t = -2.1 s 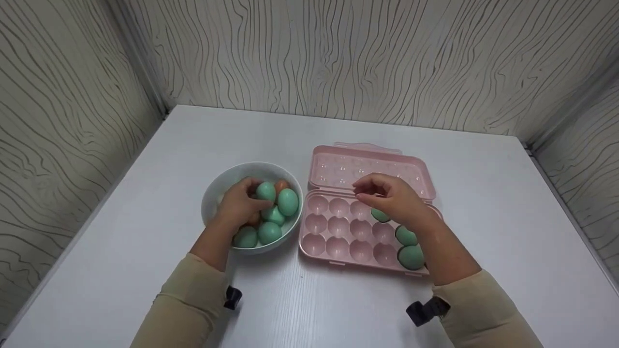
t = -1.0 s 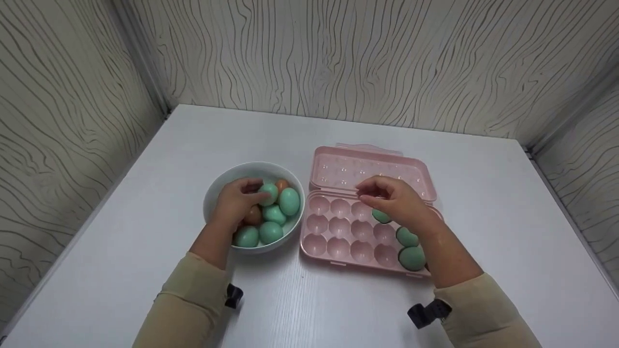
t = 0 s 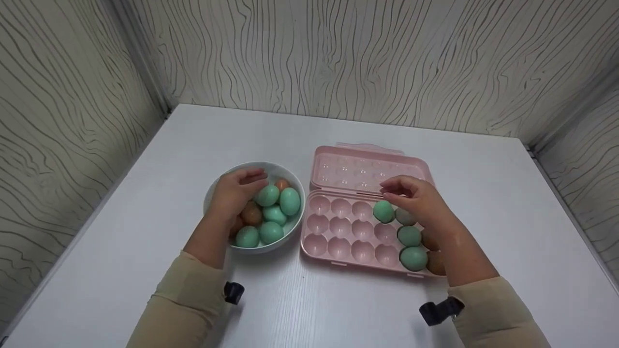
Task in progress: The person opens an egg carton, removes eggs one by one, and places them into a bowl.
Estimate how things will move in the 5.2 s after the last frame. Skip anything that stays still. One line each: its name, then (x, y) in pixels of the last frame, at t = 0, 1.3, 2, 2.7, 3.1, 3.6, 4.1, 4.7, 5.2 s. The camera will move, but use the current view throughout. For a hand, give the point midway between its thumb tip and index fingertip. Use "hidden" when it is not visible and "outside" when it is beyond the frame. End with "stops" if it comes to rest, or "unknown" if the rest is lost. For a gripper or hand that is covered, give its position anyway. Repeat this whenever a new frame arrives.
mint green egg: (384, 211) (383, 211) (386, 206) (372, 196) (348, 201) (339, 203) (321, 192) (269, 164) (259, 171)
left hand: (275, 185) (322, 203) (326, 206) (337, 209) (348, 209) (350, 211) (332, 199) (281, 173) (270, 180)
right hand: (388, 200) (387, 216) (391, 213) (377, 203) (352, 209) (344, 210) (351, 206) (360, 204) (362, 205)

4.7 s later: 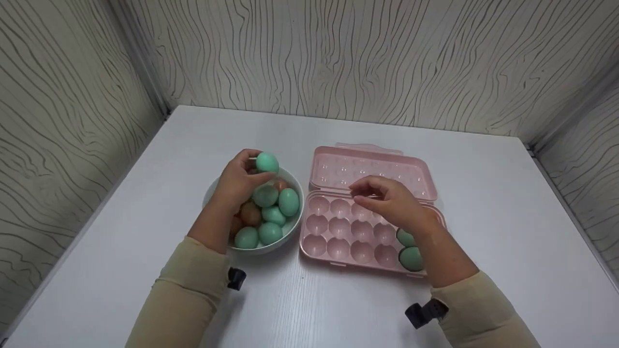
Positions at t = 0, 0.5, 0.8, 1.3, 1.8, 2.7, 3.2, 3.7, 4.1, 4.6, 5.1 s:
mint green egg: (267, 164) (257, 171) (254, 174) stops
mint green egg: (411, 259) (411, 259) (411, 259) (411, 259) (411, 259) (411, 259) (411, 259) (411, 259) (411, 258) (412, 247) (387, 208)
left hand: (280, 173) (268, 181) (265, 182) (265, 184) (260, 181) (261, 171) (294, 179) (310, 190) (313, 193) (320, 197) (340, 208)
right hand: (358, 204) (361, 205) (361, 206) (360, 207) (361, 207) (384, 199) (421, 228) (423, 262) (415, 265) (418, 253) (394, 216)

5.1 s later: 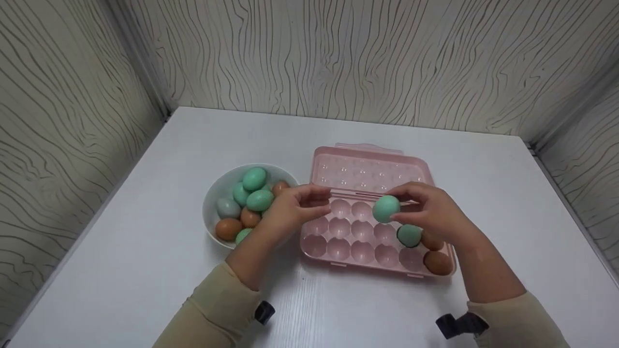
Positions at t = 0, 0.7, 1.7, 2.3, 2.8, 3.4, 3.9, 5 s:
mint green egg: (386, 209) (347, 205) (303, 194) (285, 212) (285, 216) (284, 220) stops
left hand: (340, 208) (358, 212) (315, 202) (295, 222) (296, 226) (294, 226) (292, 210) (319, 208)
right hand: (394, 216) (354, 214) (361, 207) (367, 204) (368, 205) (369, 206) (381, 204) (416, 240)

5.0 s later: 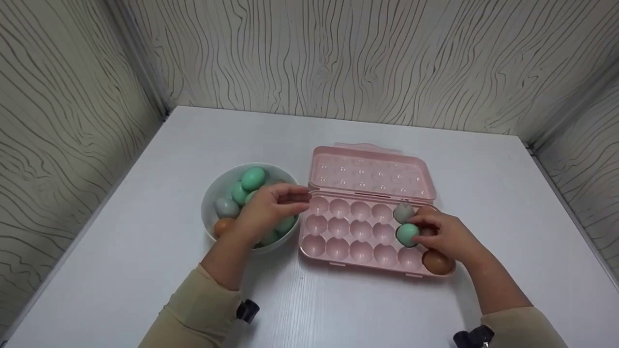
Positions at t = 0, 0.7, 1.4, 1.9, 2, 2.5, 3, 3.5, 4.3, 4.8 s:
mint green egg: (407, 234) (409, 231) (385, 214) (352, 212) (350, 211) (343, 210) (321, 200) (270, 189) (263, 207) (262, 212)
left hand: (318, 208) (324, 210) (341, 219) (360, 222) (362, 221) (355, 219) (333, 208) (283, 198) (273, 216) (271, 222)
right hand: (414, 239) (413, 239) (391, 221) (358, 222) (357, 221) (353, 218) (372, 209) (387, 207) stops

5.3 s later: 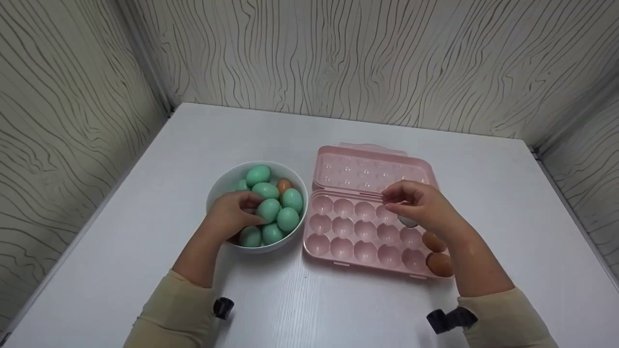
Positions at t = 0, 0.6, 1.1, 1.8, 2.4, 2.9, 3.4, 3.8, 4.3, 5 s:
pale gray egg: (408, 220) (408, 220) (408, 220) (408, 220) (409, 215) (408, 215) (411, 213) (412, 203) (389, 201) (353, 212)
left hand: (273, 219) (270, 210) (285, 204) (307, 207) (308, 205) (309, 207) (310, 208) (319, 210) (338, 214) (362, 220)
right hand: (390, 211) (400, 208) (425, 211) (428, 222) (416, 219) (413, 224) (415, 221) (417, 211) (395, 210) (358, 221)

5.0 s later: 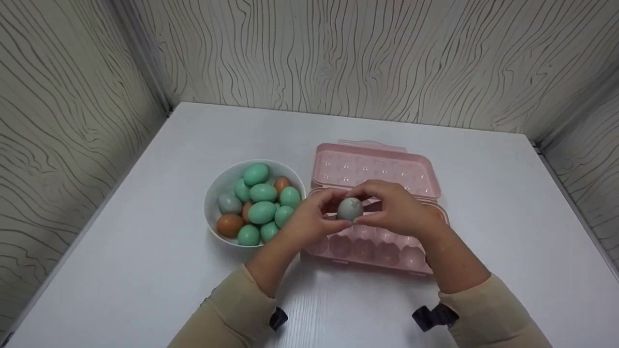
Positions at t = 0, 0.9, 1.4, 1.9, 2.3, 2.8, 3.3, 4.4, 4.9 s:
pale gray egg: (350, 210) (320, 197) (261, 177) (239, 184) (241, 184) (244, 187) (241, 196) stops
left hand: (360, 217) (331, 205) (275, 187) (250, 190) (251, 191) (249, 190) (245, 183) (318, 201) (336, 210)
right hand: (355, 219) (364, 210) (372, 208) (374, 209) (374, 209) (377, 209) (386, 206) (454, 255) (447, 265)

